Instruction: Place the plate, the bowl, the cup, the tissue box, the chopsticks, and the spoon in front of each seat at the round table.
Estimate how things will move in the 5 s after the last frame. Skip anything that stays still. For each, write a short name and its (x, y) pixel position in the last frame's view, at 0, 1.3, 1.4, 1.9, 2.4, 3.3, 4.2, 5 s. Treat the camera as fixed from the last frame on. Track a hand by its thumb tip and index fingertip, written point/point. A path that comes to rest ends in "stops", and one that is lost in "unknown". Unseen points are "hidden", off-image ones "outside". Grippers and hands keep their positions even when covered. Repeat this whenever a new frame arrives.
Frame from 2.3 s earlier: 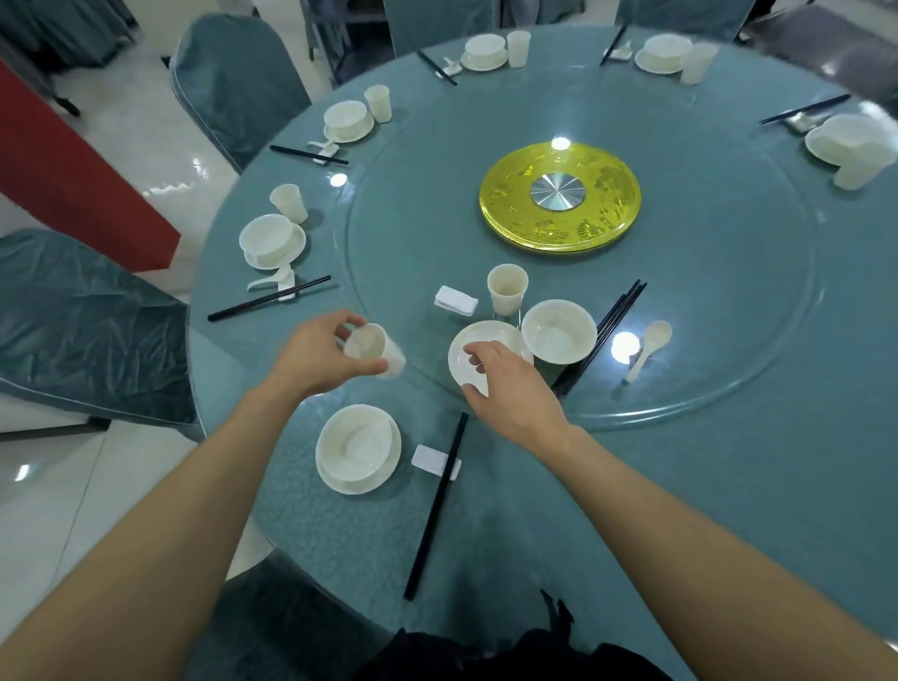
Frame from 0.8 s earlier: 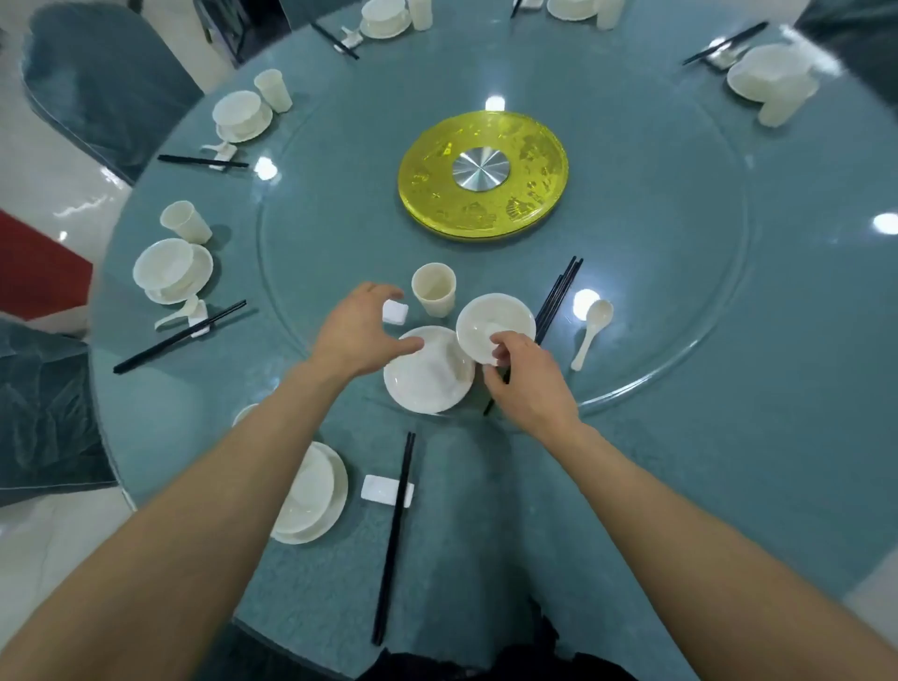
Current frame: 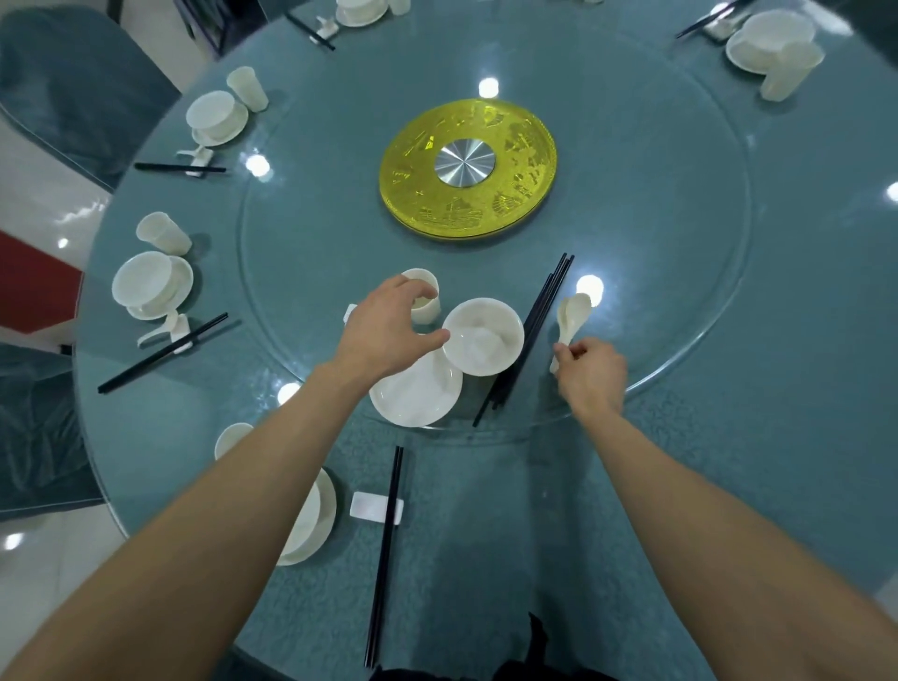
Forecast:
white soup spoon: (570, 323) (312, 425) (321, 453) (354, 508) (360, 507) (362, 557) stops
left hand: (449, 333)/(432, 297) (328, 449)/(325, 450) (327, 479)/(327, 482) (346, 535)/(344, 547) (357, 529)/(349, 542) (404, 511)/(390, 463) outside/(343, 648) outside
right hand: (562, 343)/(563, 365) (387, 451)/(399, 431) (401, 458)/(410, 443) (438, 493)/(444, 478) (444, 498)/(452, 484) (464, 519)/(486, 449) outside/(522, 663) outside

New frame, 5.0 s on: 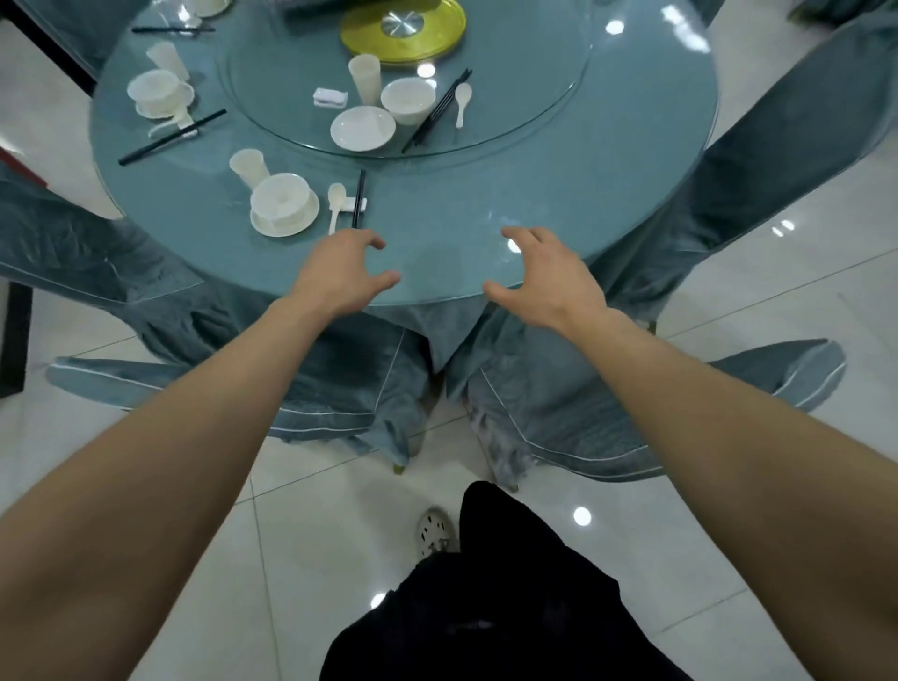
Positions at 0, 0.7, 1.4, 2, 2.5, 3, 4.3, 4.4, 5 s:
left hand: (398, 275)/(380, 245) (485, 270)/(456, 248) (486, 280)/(459, 258) (494, 283)/(466, 263) (491, 288)/(463, 267) (489, 287)/(461, 265) (540, 252)/(513, 234) (560, 246)/(530, 231) (633, 237)/(596, 227)
right hand: (486, 282)/(509, 227) (569, 264)/(573, 213) (569, 284)/(574, 232) (577, 287)/(582, 233) (580, 288)/(584, 233) (578, 287)/(581, 231) (628, 249)/(627, 199) (645, 238)/(638, 189) (709, 211)/(687, 170)

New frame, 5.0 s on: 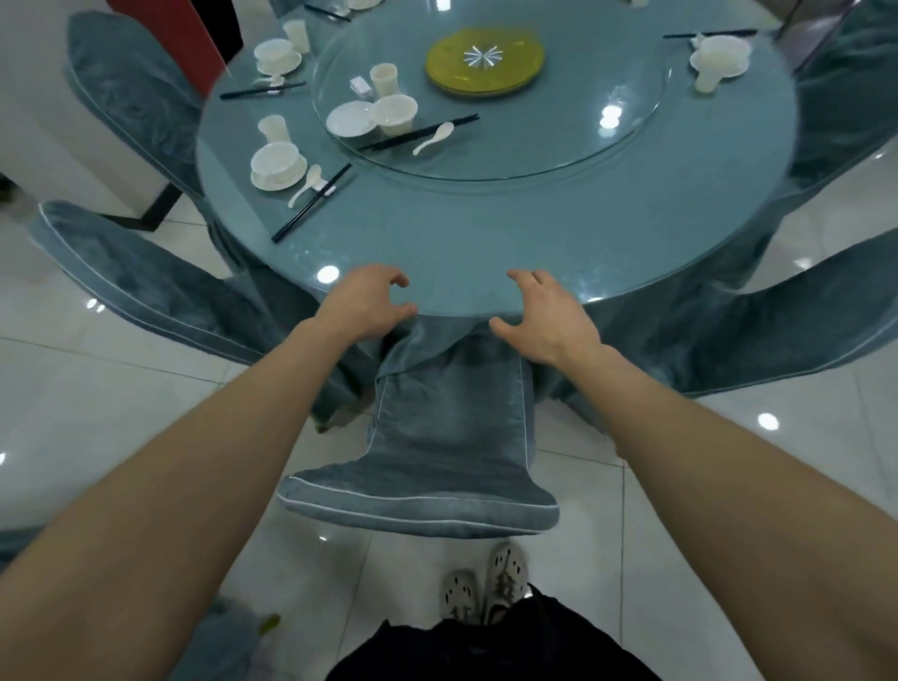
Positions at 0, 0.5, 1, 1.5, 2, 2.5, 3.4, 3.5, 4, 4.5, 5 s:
small white plate: (351, 119) (351, 119) (351, 119) (351, 119) (351, 119) (351, 119) (351, 119) (351, 119) (351, 119) (351, 119) (445, 189)
left hand: (418, 308)/(403, 284) (478, 290)/(461, 272) (516, 249)/(494, 238) (483, 223)/(462, 216) (462, 233)/(436, 206) (464, 224)/(438, 193) (463, 227)/(437, 194) (463, 227)/(436, 194) (461, 232)/(434, 199) (442, 200)/(431, 198) (446, 189)/(439, 186)
right hand: (493, 319)/(515, 273) (554, 290)/(563, 248) (584, 240)/(584, 205) (539, 197)/(535, 169) (493, 182)/(486, 158) (460, 188)/(450, 162) (496, 179)/(500, 170) (497, 169)/(508, 167) (486, 177)/(479, 170) (513, 183)/(513, 182) (532, 176)/(535, 181)

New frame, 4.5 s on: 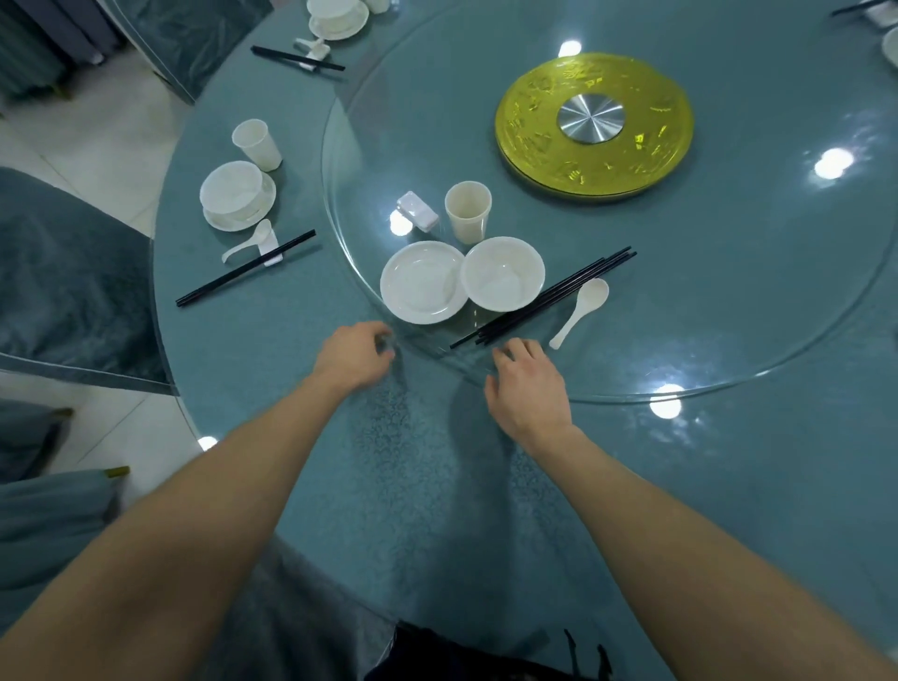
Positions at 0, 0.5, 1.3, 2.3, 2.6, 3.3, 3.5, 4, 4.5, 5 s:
small white plate: (424, 282) (447, 297) (450, 301) (448, 302) (444, 310) (342, 395) (340, 402) (342, 392) stops
white bowl: (502, 274) (502, 274) (502, 274) (502, 274) (502, 274) (502, 274) (502, 274) (502, 274) (556, 279) (558, 275)
left hand: (392, 351)/(388, 332) (417, 326)/(406, 322) (409, 327)/(404, 321) (415, 333)/(407, 330) (402, 332)/(399, 324) (307, 417)/(300, 399) (313, 422)/(303, 409) (370, 319)/(369, 314) (516, 275)/(495, 267) (511, 290)/(516, 270)
right hand: (496, 376)/(503, 368) (530, 378)/(534, 386) (536, 385)/(540, 387) (538, 385)/(541, 384) (544, 386)/(545, 385) (389, 411)/(396, 396) (388, 416)/(395, 409) (454, 344)/(455, 341) (578, 286)/(603, 291) (588, 290)/(593, 297)

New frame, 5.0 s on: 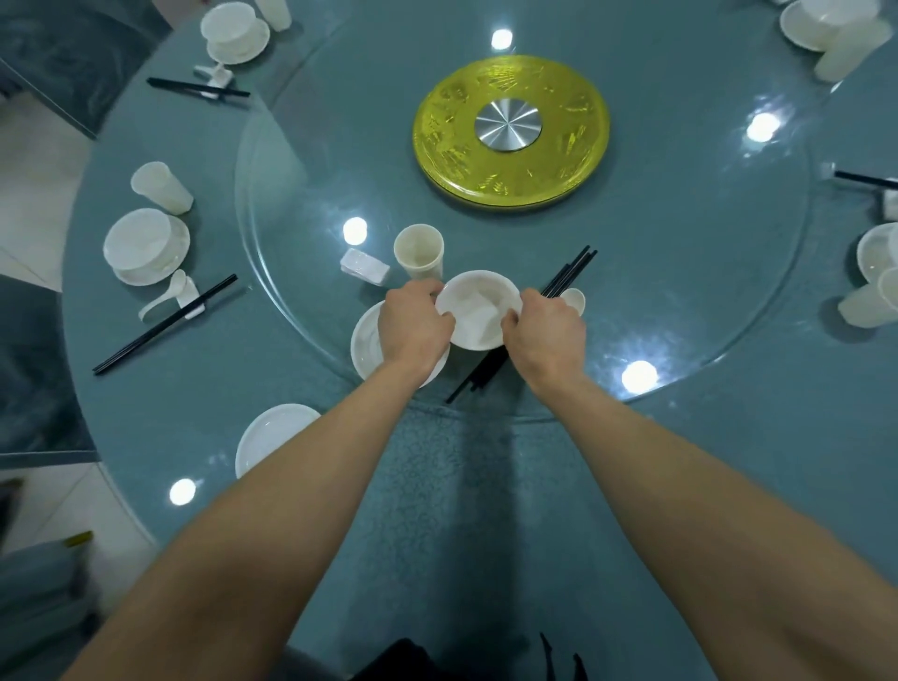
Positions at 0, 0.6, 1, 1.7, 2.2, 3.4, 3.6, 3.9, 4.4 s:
white bowl: (478, 309) (477, 312) (476, 315) (384, 308) (269, 443) (277, 457) stops
small white chopstick rest: (365, 265) (365, 265) (365, 265) (365, 265) (365, 265) (369, 268) (369, 269) (351, 298) (370, 401)
left hand: (445, 317)/(447, 295) (439, 322)/(438, 292) (434, 317)/(438, 292) (352, 300)/(342, 295) (215, 411)/(232, 440) (352, 283)/(363, 250) (355, 279)/(358, 261) (343, 313)/(345, 286) (367, 412)/(373, 382)
right hand: (522, 308)/(529, 313) (519, 309)/(525, 304) (519, 312)/(522, 306) (423, 300)/(436, 284) (304, 428)/(321, 411) (388, 295)/(397, 270) (387, 292)/(395, 269) (370, 325)/(379, 293) (385, 412)/(400, 396)

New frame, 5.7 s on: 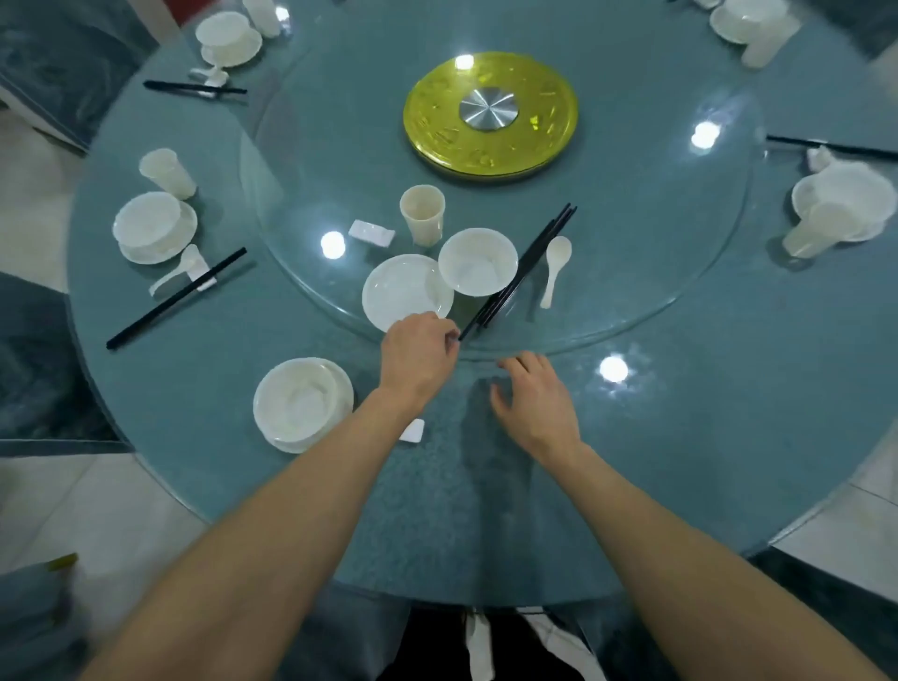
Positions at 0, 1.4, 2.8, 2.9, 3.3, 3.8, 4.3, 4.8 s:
pair of black chopsticks: (521, 271) (496, 332) (410, 447) (410, 445) (410, 445) (408, 447) (403, 465) (403, 465)
left hand: (452, 337)/(456, 336) (474, 385)/(453, 389) (389, 543)/(367, 544) (390, 544)/(368, 545) (397, 544)/(377, 547) (396, 536)/(371, 540) (400, 391)/(379, 353) (410, 280)/(394, 246)
right hand: (499, 387)/(505, 370) (504, 345)/(498, 367) (407, 470)/(407, 486) (410, 471)/(408, 473) (412, 470)/(411, 465) (427, 457)/(431, 445) (466, 349)/(477, 332) (515, 286)/(524, 277)

